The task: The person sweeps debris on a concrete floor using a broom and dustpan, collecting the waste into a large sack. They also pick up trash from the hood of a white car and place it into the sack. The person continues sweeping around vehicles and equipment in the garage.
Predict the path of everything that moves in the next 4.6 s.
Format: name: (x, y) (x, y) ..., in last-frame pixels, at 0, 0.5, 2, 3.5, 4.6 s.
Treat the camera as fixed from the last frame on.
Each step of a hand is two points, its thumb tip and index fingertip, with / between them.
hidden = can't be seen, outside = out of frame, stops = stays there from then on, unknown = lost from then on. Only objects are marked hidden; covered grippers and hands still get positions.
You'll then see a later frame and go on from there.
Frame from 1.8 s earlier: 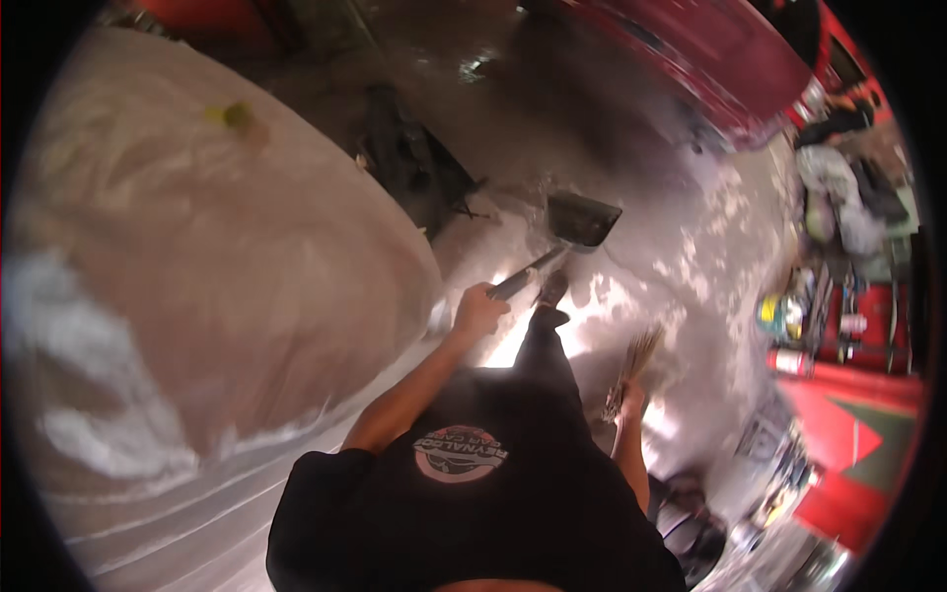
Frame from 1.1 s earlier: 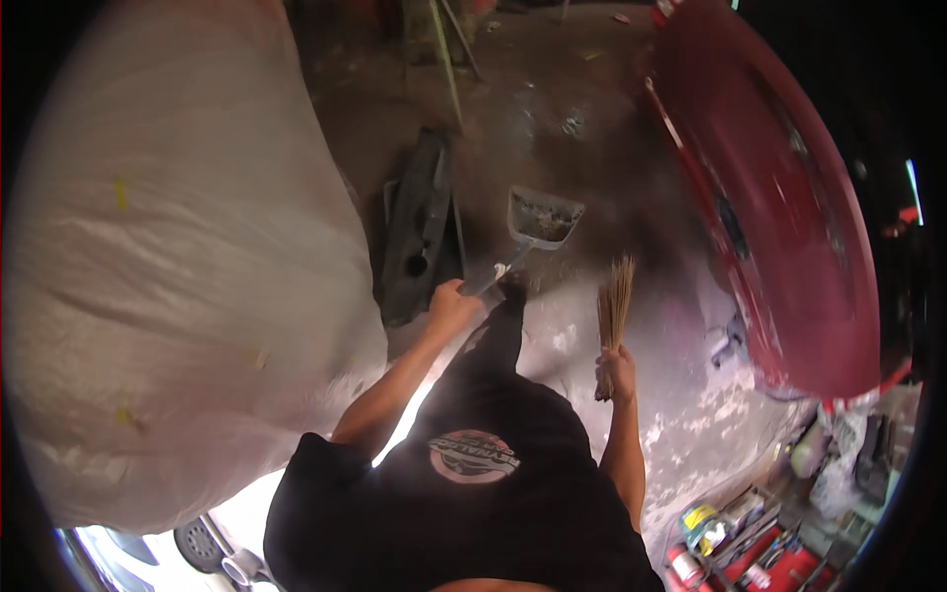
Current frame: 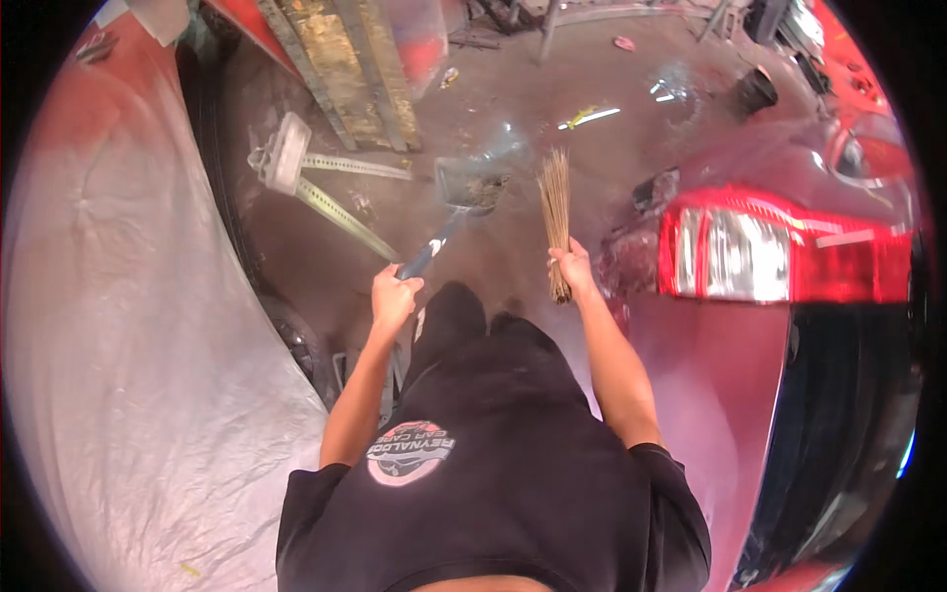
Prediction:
long-handled grey dustpan: (468, 194) (458, 96) (458, 75) (539, 55) (505, 43)
stick hand broom: (556, 222) (555, 142) (481, 123) (531, 95) (494, 97)
yellow masking tape strip: (579, 117) (579, 117) (579, 117) (514, 82) (502, 48)
small paper and tape scrap: (448, 77) (448, 77) (463, 137) hidden hidden
left hand: (419, 280)/(415, 273) (431, 141)/(422, 141) (428, 88)/(422, 90) (509, 49)/(507, 50) (464, 37)/(465, 37)
right hand: (550, 251)/(552, 240) (554, 165)/(562, 156) (491, 130)/(488, 126) (546, 113)/(542, 115) (504, 113)/(501, 112)

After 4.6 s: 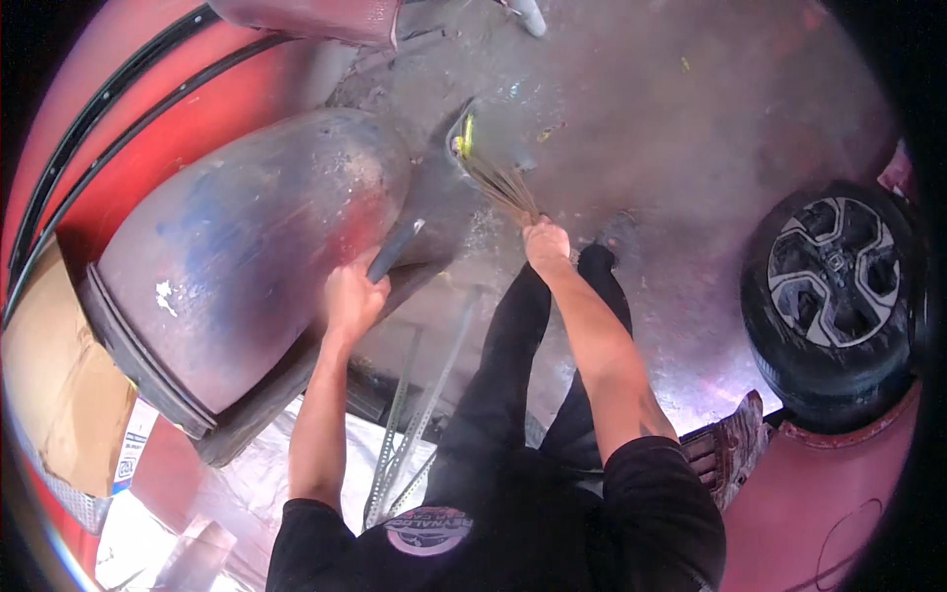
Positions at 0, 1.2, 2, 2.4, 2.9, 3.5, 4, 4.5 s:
long-handled grey dustpan: (462, 160) outside hidden hidden hidden hidden hidden hidden
stick hand broom: (507, 194) (837, 198) hidden outside hidden hidden hidden hidden
yellow masking tape strip: (465, 139) outside hidden hidden hidden hidden hidden hidden
left hand: (381, 277)/(382, 253) (613, 112)/(605, 62) unknown
right hand: (534, 235)/(529, 217) (820, 273)/(829, 249) unknown

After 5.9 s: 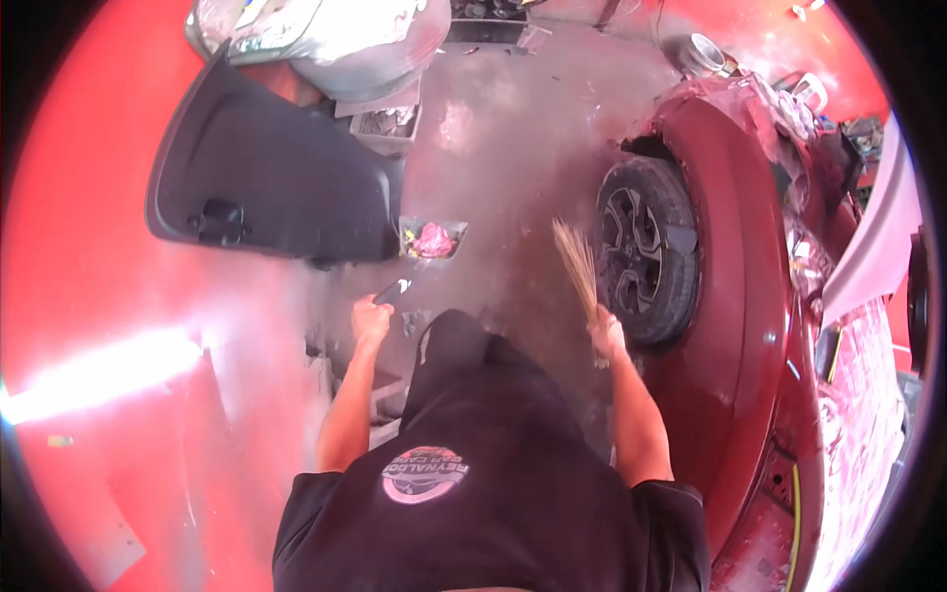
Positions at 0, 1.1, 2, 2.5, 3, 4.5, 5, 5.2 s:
long-handled grey dustpan: (429, 246) (479, 67) (483, 82) (482, 85) (484, 86) (472, 61) (467, 60) (462, 64)
stick hand broom: (582, 281) (562, 44) (552, 60) (561, 65) (568, 50) (483, 100) (502, 70) (486, 111)
yellow masking tape strip: (410, 237) (470, 61) hidden hidden hidden hidden hidden hidden
crumpled pink paper: (434, 240) (480, 74) (475, 99) (474, 102) (475, 104) hidden (468, 64) (466, 67)
folded newspaper sheet: (533, 38) (533, 38) (533, 38) (533, 38) (533, 38) (488, 86) (472, 81) (483, 105)
left hand: (384, 309)/(380, 300) (445, 78)/(439, 80) (452, 58)/(444, 61) (451, 61)/(444, 63) (456, 60)/(448, 62) (454, 68)/(450, 68) (457, 71)/(450, 72) (460, 75)/(451, 77)
right hand: (591, 324)/(596, 307) (570, 56)/(571, 50) (585, 67)/(572, 62) (589, 75)/(576, 68) (588, 67)/(578, 58) (506, 108)/(503, 109) (523, 79)/(520, 77) (513, 114)/(504, 115)

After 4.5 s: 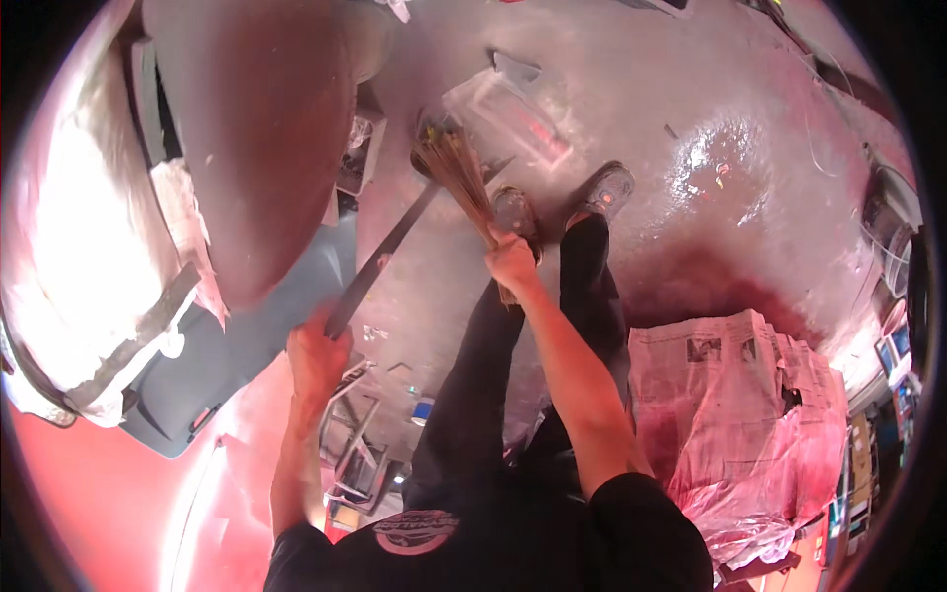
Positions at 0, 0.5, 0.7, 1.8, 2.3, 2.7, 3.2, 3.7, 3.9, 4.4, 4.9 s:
long-handled grey dustpan: (440, 160) (413, 185) (403, 185) (409, 176) (400, 179) (391, 194) (382, 235) (376, 247) (387, 242) (391, 274) (367, 304)
stick hand broom: (469, 192) (553, 106) (477, 196) outside (491, 64) (440, 214) (479, 226) (484, 229) (641, 191) (526, 249) (482, 267)
crumpled pink paper: hidden (419, 177) (417, 174) (413, 163) (405, 171) (397, 201) (388, 237) (384, 248) (389, 245) (393, 275) (370, 306)
folded newspaper sheet: (511, 118) (473, 108) (488, 153) (453, 144) (453, 144) (458, 180) (420, 221) (419, 219) (422, 235) (422, 271) (371, 289)
crumpled white tissue: (397, 7) (397, 7) (397, 7) (397, 7) (454, 126) hidden hidden hidden hidden hidden hidden
small red scrap: outside outside outside (444, 127) hidden hidden hidden hidden hidden hidden hidden
left hand: (340, 329)/(337, 307) (346, 336)/(340, 312) (353, 342)/(344, 317) (337, 336)/(333, 322) (344, 346)/(336, 329) (342, 351)/(339, 336) (346, 372)/(343, 352) (349, 374)/(347, 355) (346, 369)/(345, 347) (358, 377)/(352, 353) (363, 377)/(357, 362)
right hand: (494, 254)/(497, 234) (580, 166)/(582, 145) (515, 240)/(507, 218) (511, 33)/(491, 7) (544, 115)/(541, 96) (467, 260)/(463, 242) (538, 271)/(527, 245) (510, 281)/(511, 256) (635, 225)/(644, 212) (527, 271)/(530, 254) (481, 287)/(481, 284)

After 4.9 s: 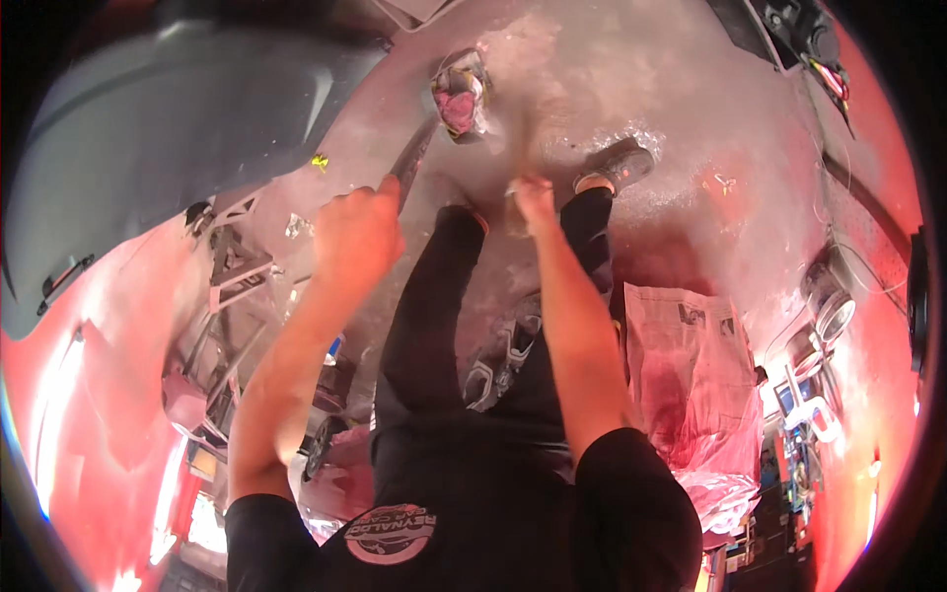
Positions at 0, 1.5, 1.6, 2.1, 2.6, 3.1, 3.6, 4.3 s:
long-handled grey dustpan: (456, 105) (297, 194) (290, 210) (274, 281) (276, 319) (285, 356) stops
stick hand broom: (522, 160) (385, 192) (390, 203) (462, 110) (331, 199) (283, 236) (295, 263) (260, 277)
crumpled pink paper: (459, 110) (299, 195) (293, 208) (274, 282) (277, 320) (286, 357) stops
folded newspaper sheet: (472, 89) (301, 198) (292, 210) (260, 286) (248, 332) (262, 368) (264, 378) (266, 374)
crumpled yellow tape wad: (320, 161) (320, 161) (320, 161) (320, 161) (320, 161) (324, 233) (337, 217) (337, 217)
crumpled newspaper scrap: (297, 226) (297, 226) (297, 226) (297, 226) (297, 226) (297, 226) (320, 271) (308, 289)
left hand: (377, 220)/(380, 192) (285, 305)/(281, 280) (288, 324)/(282, 298) (305, 374)/(298, 357) (319, 396)/(312, 383) (330, 403)/(326, 396) (323, 405)/(323, 401) (316, 405)/(319, 399)
right hand: (512, 182)/(511, 179) (404, 225)/(401, 216) (415, 237)/(408, 221) (472, 137)/(473, 139) (347, 214)/(346, 193) (299, 230)/(291, 219) (289, 251)/(286, 248) (248, 269)/(253, 265)

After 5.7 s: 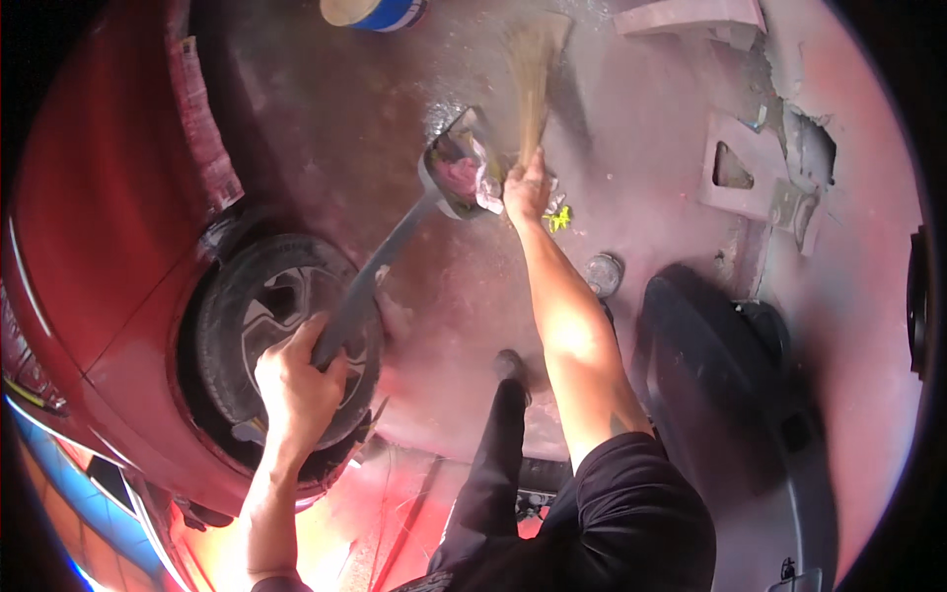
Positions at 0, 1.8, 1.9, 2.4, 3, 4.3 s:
long-handled grey dustpan: (454, 170) (391, 293) (405, 306) (400, 303) (375, 306) (369, 321)
stick hand broom: (530, 107) (477, 273) (499, 282) (451, 273) (451, 285) (454, 299)
crumpled pink paper: (459, 175) (395, 292) (402, 305) (403, 303) (372, 308) hidden
folded newspaper sheet: (487, 178) (418, 279) (434, 306) hidden hidden hidden
small brown cardboard piece: (553, 36) (660, 139) stops
left hand: (338, 351)/(327, 316) (323, 381)/(318, 357) (323, 384)/(323, 362) (346, 379)/(342, 360) (336, 391)/(331, 372) (357, 483)/(345, 458)
right hand: (518, 166)/(541, 147) (504, 330)/(505, 303) (529, 337)/(533, 313) (452, 310)/(458, 297) (476, 338)/(478, 311) (509, 356)/(500, 324)

